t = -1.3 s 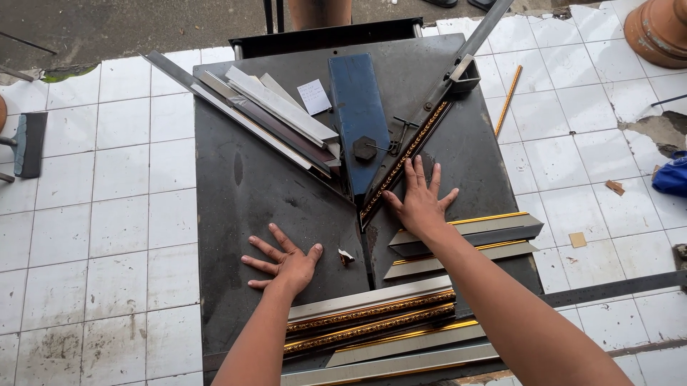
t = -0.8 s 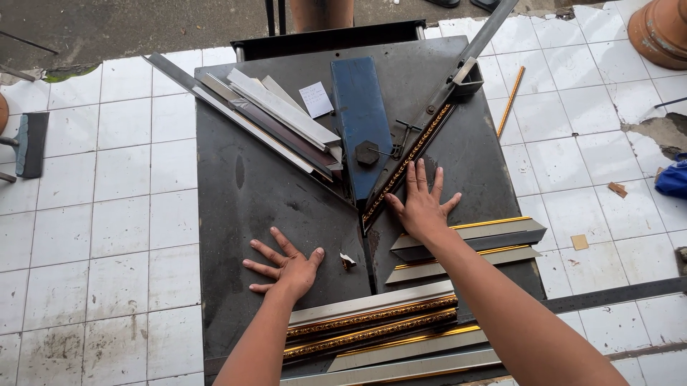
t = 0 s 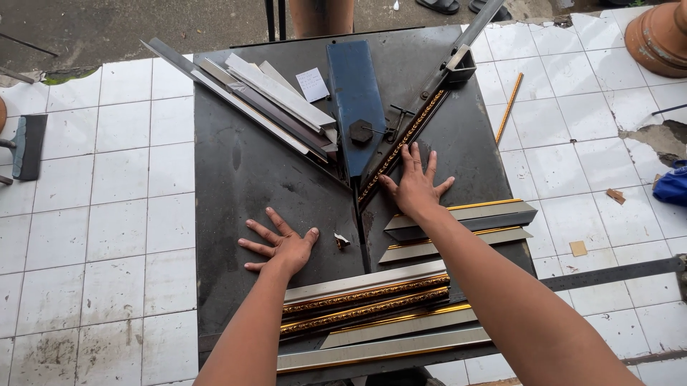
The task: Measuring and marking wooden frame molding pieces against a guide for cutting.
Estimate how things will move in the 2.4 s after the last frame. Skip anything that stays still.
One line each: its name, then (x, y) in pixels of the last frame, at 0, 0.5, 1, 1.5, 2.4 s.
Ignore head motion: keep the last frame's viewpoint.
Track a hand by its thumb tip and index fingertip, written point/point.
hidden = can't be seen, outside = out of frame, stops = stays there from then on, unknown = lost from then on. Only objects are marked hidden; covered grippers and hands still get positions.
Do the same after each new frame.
black sliding miter saw table: (348, 195) (351, 215) (351, 215) (347, 183) (352, 211)
black and gold patterned molding strip: (403, 148) (405, 169) (405, 168) (400, 137) (408, 163)
left hand: (313, 230)/(268, 210) (316, 252)/(271, 232) (316, 252)/(271, 231) (312, 215)/(268, 197) (320, 250)/(288, 225)
right hand: (384, 176)/(405, 147) (388, 197)/(408, 167) (387, 197)/(408, 167) (381, 162)/(402, 136) (389, 193)/(410, 164)

